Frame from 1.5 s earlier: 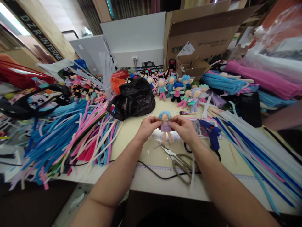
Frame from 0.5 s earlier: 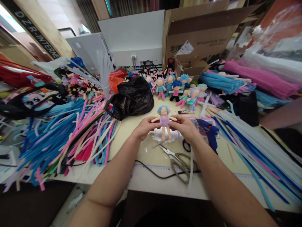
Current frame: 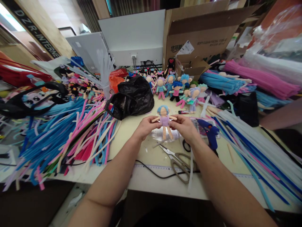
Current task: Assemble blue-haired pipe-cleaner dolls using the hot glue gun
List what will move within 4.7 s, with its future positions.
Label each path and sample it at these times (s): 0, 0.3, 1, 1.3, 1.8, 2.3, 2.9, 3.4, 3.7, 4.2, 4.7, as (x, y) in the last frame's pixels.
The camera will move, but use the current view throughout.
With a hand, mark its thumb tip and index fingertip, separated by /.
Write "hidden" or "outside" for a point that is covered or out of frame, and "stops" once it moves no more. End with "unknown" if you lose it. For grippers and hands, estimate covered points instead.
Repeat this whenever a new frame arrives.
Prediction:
right hand: (168, 122)/(169, 119) (167, 125)/(168, 119) (168, 124)/(169, 119) (168, 124)/(169, 119) (168, 124)/(169, 120) (168, 121)/(168, 122) (170, 119)/(169, 120) (171, 116)/(168, 120) (165, 125)/(167, 123) (166, 124)/(167, 127) (166, 123)/(167, 124)

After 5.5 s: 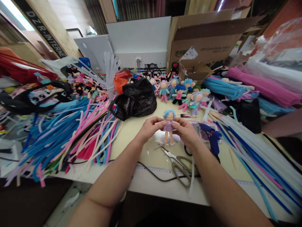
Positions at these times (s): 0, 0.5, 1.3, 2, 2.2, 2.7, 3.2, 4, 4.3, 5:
blue-haired doll in lilac dress: (168, 126) (157, 117) (164, 122) (164, 124) (164, 124) (165, 123) (164, 122) (154, 120) (161, 125) (162, 125)
left hand: (166, 121)/(165, 124) (155, 113)/(153, 116) (162, 118)/(160, 120) (164, 123)/(165, 118) (164, 122)/(165, 118) (162, 117)/(164, 121) (156, 115)/(161, 112) (154, 112)/(150, 111) unknown
right hand: (172, 123)/(172, 122) (179, 118)/(180, 120) (166, 129)/(166, 126) (168, 125)/(169, 129) (168, 124)/(169, 129) (168, 125)/(169, 128) (168, 124)/(168, 130) (179, 118)/(178, 116) (165, 127)/(165, 126) (171, 124)/(172, 126)

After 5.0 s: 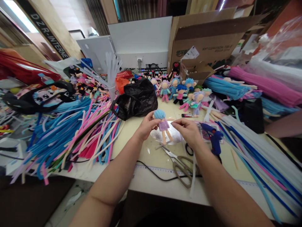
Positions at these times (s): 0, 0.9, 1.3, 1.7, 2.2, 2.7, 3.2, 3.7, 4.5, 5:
left hand: (162, 121)/(161, 115) (169, 126)/(163, 111) (162, 120)/(157, 111) (161, 117)/(157, 110) (163, 119)/(158, 111) (164, 120)/(160, 112) (166, 122)/(162, 113) (167, 123)/(163, 115) (165, 120)/(161, 112) (165, 123)/(161, 110)
right hand: (172, 124)/(173, 125) (171, 124)/(172, 127) (179, 119)/(179, 125) (179, 123)/(182, 124) (173, 127)/(176, 128) (176, 121)/(182, 129) (168, 129)/(169, 131) (167, 129)/(168, 131) (171, 124)/(173, 127) (168, 125)/(168, 128)

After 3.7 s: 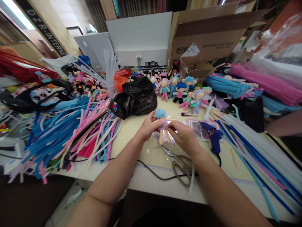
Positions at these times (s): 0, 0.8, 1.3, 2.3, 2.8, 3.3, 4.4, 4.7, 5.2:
blue-haired doll in lilac dress: (163, 124) (162, 122) (163, 122) (162, 120) (161, 119) (155, 116) (140, 109) (143, 110) (152, 112)
left hand: (166, 122)/(163, 114) (164, 119)/(160, 110) (164, 122)/(160, 109) (162, 117)/(159, 108) (161, 116)/(164, 115) (153, 114)/(156, 112) (137, 107)/(140, 104) (140, 108)/(144, 103) (149, 109)/(152, 103)
right hand: (167, 128)/(167, 129) (171, 123)/(173, 126) (168, 124)/(168, 127) (165, 128)/(166, 133) (164, 129)/(167, 131) (177, 120)/(176, 113) (185, 113)/(184, 118) (177, 123)/(176, 116) (177, 120)/(177, 115)

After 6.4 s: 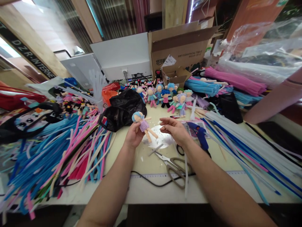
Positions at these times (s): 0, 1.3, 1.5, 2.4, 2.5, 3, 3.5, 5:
blue-haired doll in lilac dress: (143, 125) (145, 128) (147, 130) (148, 125) (149, 125) (151, 125) (149, 123) (126, 133)
left hand: (141, 123)/(142, 120) (146, 125)/(145, 121) (150, 127)/(149, 123) (153, 128)/(153, 125) (154, 128)/(153, 126) (151, 126)/(150, 127) (148, 124)/(146, 124) (149, 129)/(149, 129)
right hand: (163, 127)/(161, 120) (158, 130)/(155, 129) (155, 130)/(155, 131) (156, 128)/(156, 130) (156, 129)/(156, 130) (158, 127)/(157, 127) (165, 125)/(162, 123) (156, 129)/(159, 132)

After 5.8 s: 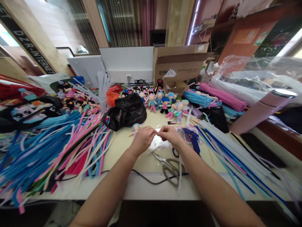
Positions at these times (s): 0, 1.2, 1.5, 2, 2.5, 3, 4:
left hand: (156, 133)/(156, 136) (161, 136)/(161, 138) (159, 137)/(161, 139) (155, 134)/(155, 141) (160, 136)/(160, 140) (154, 135)/(154, 139) (154, 137)/(153, 140)
right hand: (156, 134)/(161, 134) (160, 136)/(163, 137) (160, 136)/(163, 138) (165, 126)/(168, 134) (158, 134)/(160, 138) (156, 137)/(154, 136) (168, 129)/(168, 133)

